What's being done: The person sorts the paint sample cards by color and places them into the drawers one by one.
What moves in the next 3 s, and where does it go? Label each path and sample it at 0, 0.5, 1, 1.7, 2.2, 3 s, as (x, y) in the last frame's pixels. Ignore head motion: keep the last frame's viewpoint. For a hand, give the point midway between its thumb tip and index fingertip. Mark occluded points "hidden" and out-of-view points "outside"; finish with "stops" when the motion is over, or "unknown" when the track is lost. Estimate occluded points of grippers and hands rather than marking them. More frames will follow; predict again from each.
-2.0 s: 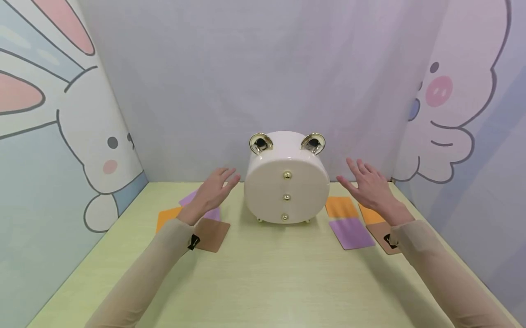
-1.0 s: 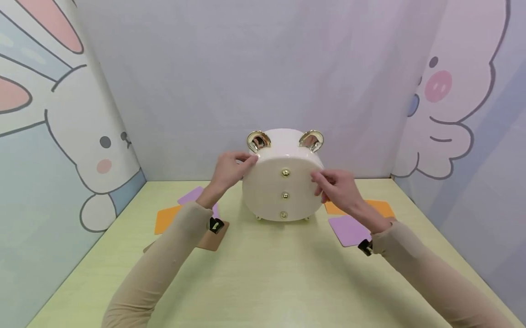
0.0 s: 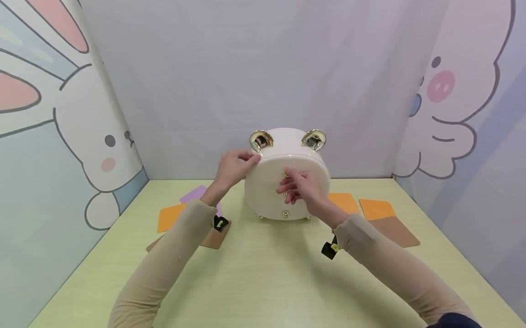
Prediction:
white top drawer with gold knob: (287, 170) (287, 173) (287, 176) (289, 179) (290, 181) (291, 189)
right hand: (283, 177) (284, 181) (284, 186) (286, 195) (286, 201) (287, 214)

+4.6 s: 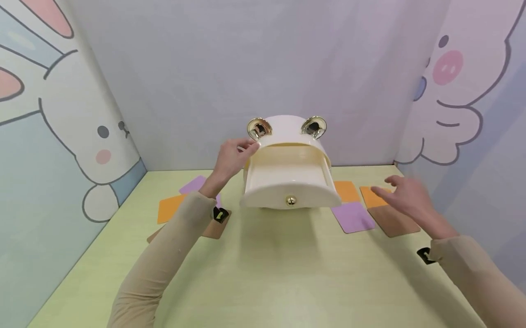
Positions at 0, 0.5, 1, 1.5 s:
brown paint sample card: (394, 220) (393, 220) (390, 216) (375, 186)
right hand: (383, 188) (387, 222) (388, 218) (374, 183)

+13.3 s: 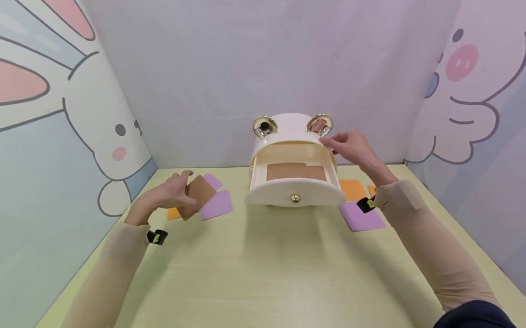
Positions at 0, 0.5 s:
brown paint sample card: (195, 197) (226, 171)
left hand: (193, 190) (227, 163)

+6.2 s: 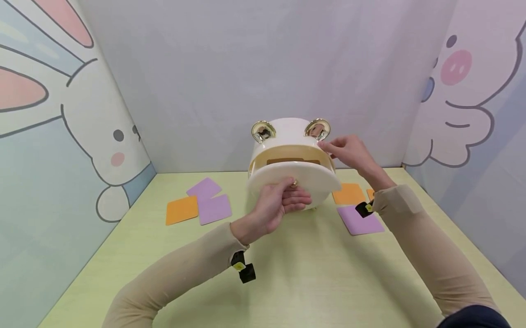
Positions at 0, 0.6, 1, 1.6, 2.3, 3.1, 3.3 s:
white top drawer with gold knob: (294, 173) (293, 170) (292, 168) (291, 165) stops
left hand: (300, 185) (298, 177) (298, 173) (297, 169) (297, 166) stops

